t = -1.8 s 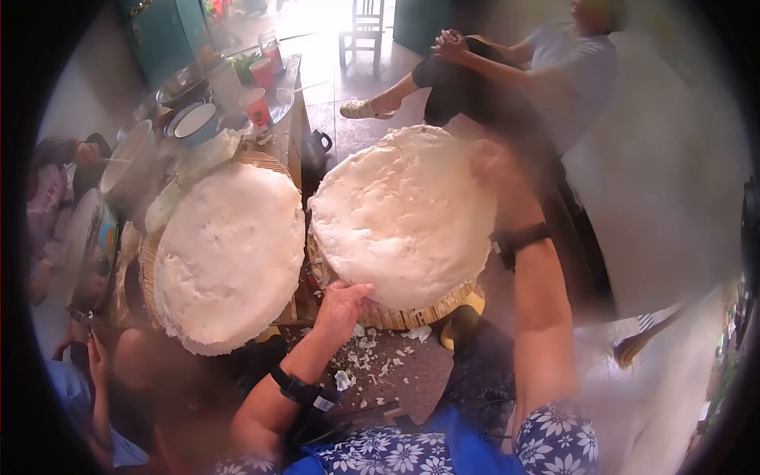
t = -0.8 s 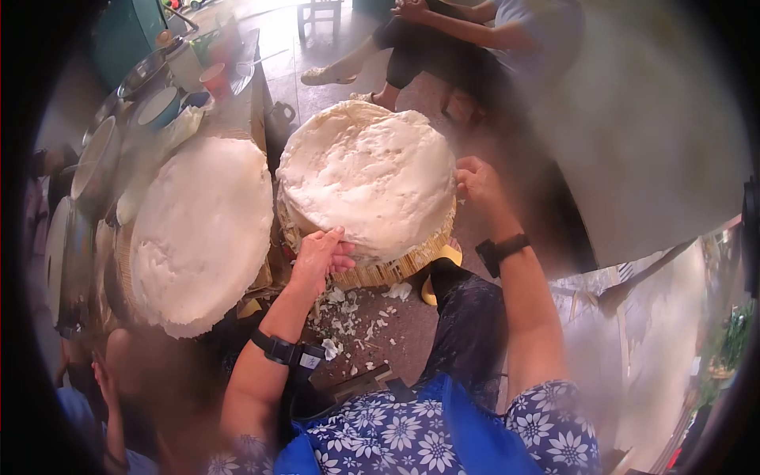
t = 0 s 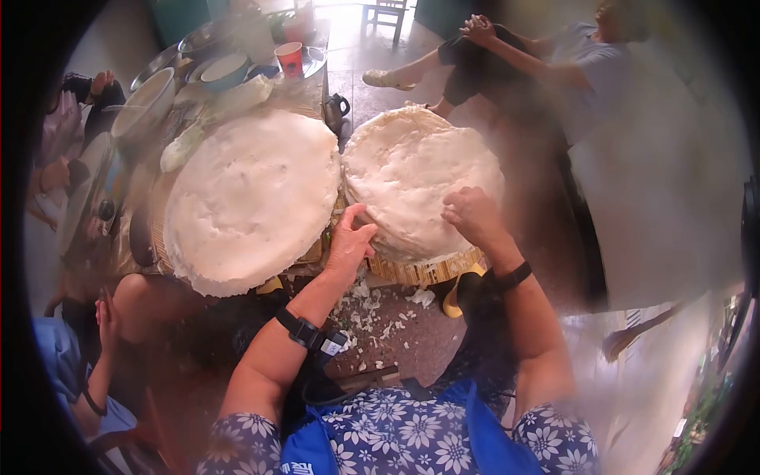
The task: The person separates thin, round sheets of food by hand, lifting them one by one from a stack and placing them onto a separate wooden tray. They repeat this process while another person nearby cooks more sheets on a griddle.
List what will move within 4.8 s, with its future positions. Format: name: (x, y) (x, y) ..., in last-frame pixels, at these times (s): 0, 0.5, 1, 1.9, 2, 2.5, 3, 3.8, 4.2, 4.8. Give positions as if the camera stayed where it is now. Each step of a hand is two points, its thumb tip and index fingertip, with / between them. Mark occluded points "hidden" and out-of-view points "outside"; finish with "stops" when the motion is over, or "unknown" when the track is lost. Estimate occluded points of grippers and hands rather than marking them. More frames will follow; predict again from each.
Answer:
thin round pancake sheet: (253, 199) (253, 199) (253, 199) (244, 183) (244, 184) (240, 191) (233, 223) (401, 137) (423, 175) (420, 173)
left hand: (374, 226)/(368, 213) (376, 238)/(380, 226) (247, 239)/(256, 217) (180, 292)/(181, 279) (178, 287)/(179, 276) (178, 291)/(178, 281) (178, 302)/(165, 277) (333, 196)/(316, 164) (370, 203)/(367, 193) (362, 205)/(354, 199)
right hand: (448, 213)/(449, 205) (428, 227)/(424, 218) (339, 211)/(335, 206) (301, 187)/(307, 195) (300, 196)/(304, 201) (260, 233)/(259, 230) (303, 201)/(294, 203) (499, 188)/(499, 173) (494, 203)/(495, 196) (498, 208)/(502, 201)

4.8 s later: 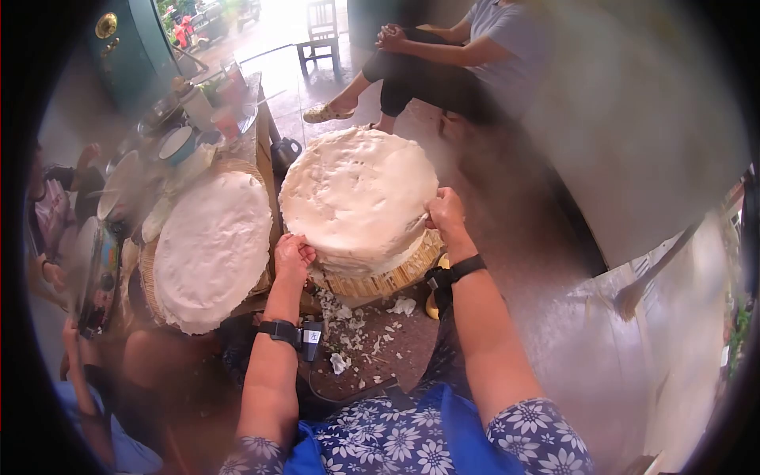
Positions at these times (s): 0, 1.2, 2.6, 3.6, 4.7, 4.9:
left hand: (302, 234)/(296, 231) (301, 232)/(291, 220) (341, 275)/(340, 249) (339, 273)/(343, 249) (171, 318)/(164, 305) (167, 328)/(162, 319)
right hand: (427, 203)/(433, 195) (430, 206)/(441, 191) (432, 206)/(432, 207) (455, 192)/(450, 194) (349, 261)/(340, 262) (298, 259)/(295, 259)

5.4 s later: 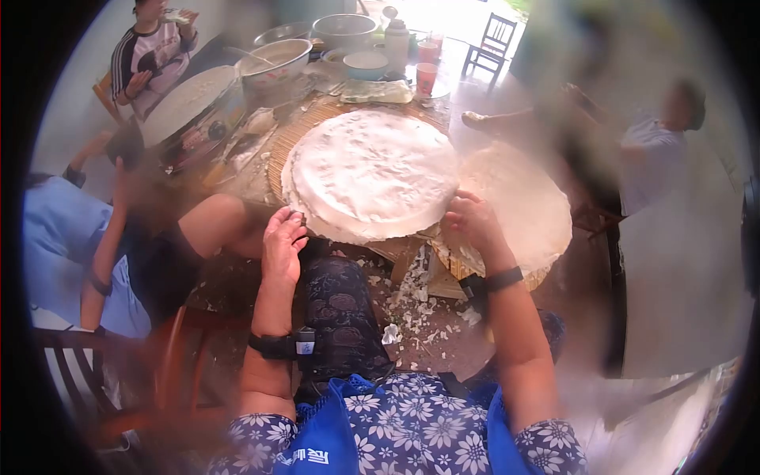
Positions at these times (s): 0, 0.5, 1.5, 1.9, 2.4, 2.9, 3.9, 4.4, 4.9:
thin round pancake sheet: (373, 171) (373, 168) (377, 169) (379, 170) (470, 170) (518, 206) stops
left hand: (295, 219)/(290, 209) (303, 212)/(298, 202) (311, 187)/(307, 180) (328, 185)/(321, 171) (432, 181)/(429, 158) (486, 222)/(486, 223) (483, 228)/(480, 231) (482, 230)/(475, 232) (480, 231)/(472, 231)
right hand: (458, 200)/(454, 192) (452, 193)/(454, 189) (458, 176)/(460, 174) (461, 174)/(458, 165) (550, 177)/(548, 168) (576, 209)/(574, 204) (569, 228)/(572, 223) stops

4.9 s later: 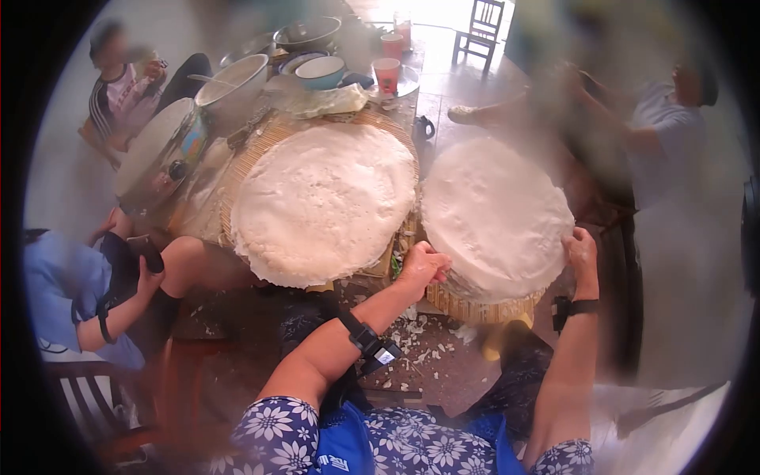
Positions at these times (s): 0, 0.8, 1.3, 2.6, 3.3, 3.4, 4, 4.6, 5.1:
thin round pancake sheet: (323, 202) (323, 202) (323, 202) (329, 194) (503, 175) (521, 195) (510, 214) (500, 218) (499, 219)
left hand: (450, 256)/(441, 256) (394, 253)/(398, 251) (230, 267)/(231, 258) (246, 250)/(245, 247) (395, 240)/(384, 228) (428, 246)/(416, 237) (435, 245)/(432, 244) (436, 244)/(429, 236) (440, 248)/(431, 233)
right hand: (565, 237)/(570, 228) (436, 225)/(431, 220) (399, 217)/(400, 209) (382, 197)/(386, 185) (585, 205)/(591, 185) (582, 229)/(586, 214) (561, 249)/(563, 237) (544, 273)/(539, 269) (531, 284)/(527, 287)

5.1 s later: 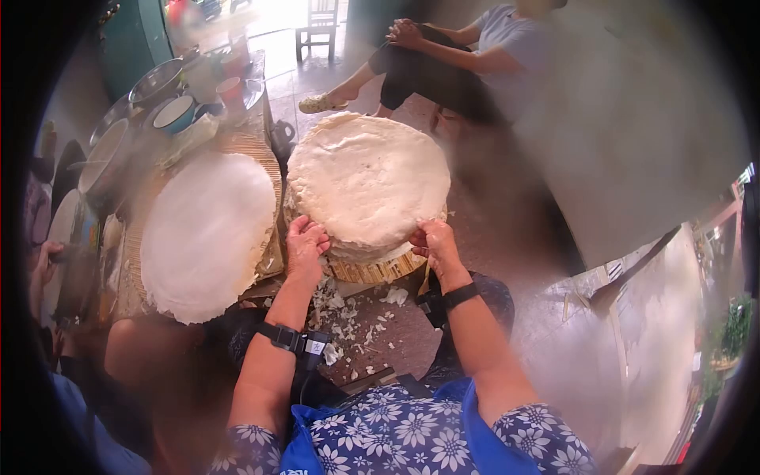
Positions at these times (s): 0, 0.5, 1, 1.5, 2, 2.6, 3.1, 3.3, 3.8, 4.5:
left hand: (322, 226)/(309, 217) (321, 230)/(307, 221) (342, 287)/(341, 275) (326, 308)/(331, 299) (325, 302)/(335, 286) (322, 293)/(323, 281) (325, 297)/(326, 284) (328, 296)/(329, 282) (334, 290)/(335, 286) (322, 292)/(325, 286)
right hand: (420, 221)/(418, 226) (426, 200)/(432, 191) (211, 217)/(196, 178) (253, 212)/(248, 199) (275, 211)/(272, 199) (274, 201)/(276, 195) (248, 175)/(258, 154) (231, 162)/(239, 145) (269, 186)/(277, 182) (254, 182)/(261, 181)

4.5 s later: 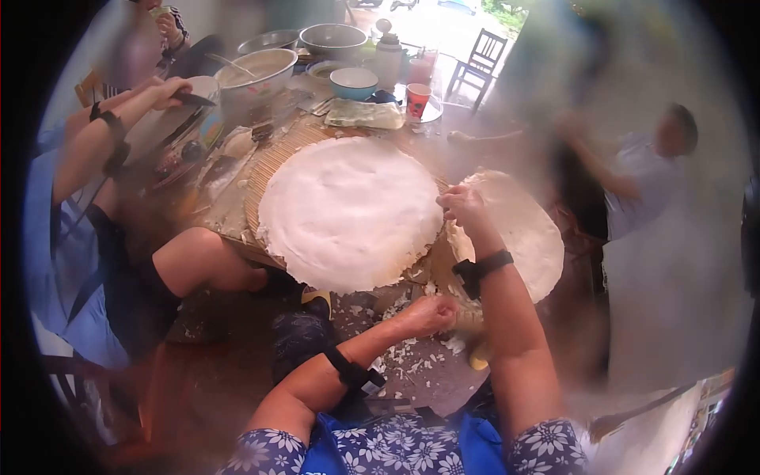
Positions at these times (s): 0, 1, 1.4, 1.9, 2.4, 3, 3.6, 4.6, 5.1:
thin round pancake sheet: (349, 214) (349, 214) (349, 214) (349, 214) (349, 214) (349, 214) (349, 214) (353, 215) (414, 220)
left hand: (451, 318)/(452, 314) (450, 321)/(449, 312) (451, 318)/(450, 310) (449, 319)/(448, 311) (448, 316)/(446, 309) (443, 313)/(444, 304) (254, 275)/(235, 260) (311, 281)/(307, 264) (383, 289)/(375, 264)
right hand: (439, 198)/(444, 200) (437, 174)/(440, 175) (430, 176)/(433, 180) (433, 175)/(437, 176) (426, 170)/(428, 170) (426, 180)/(428, 178) (443, 195)/(443, 193) (463, 223)/(451, 224) (513, 231)/(510, 216)

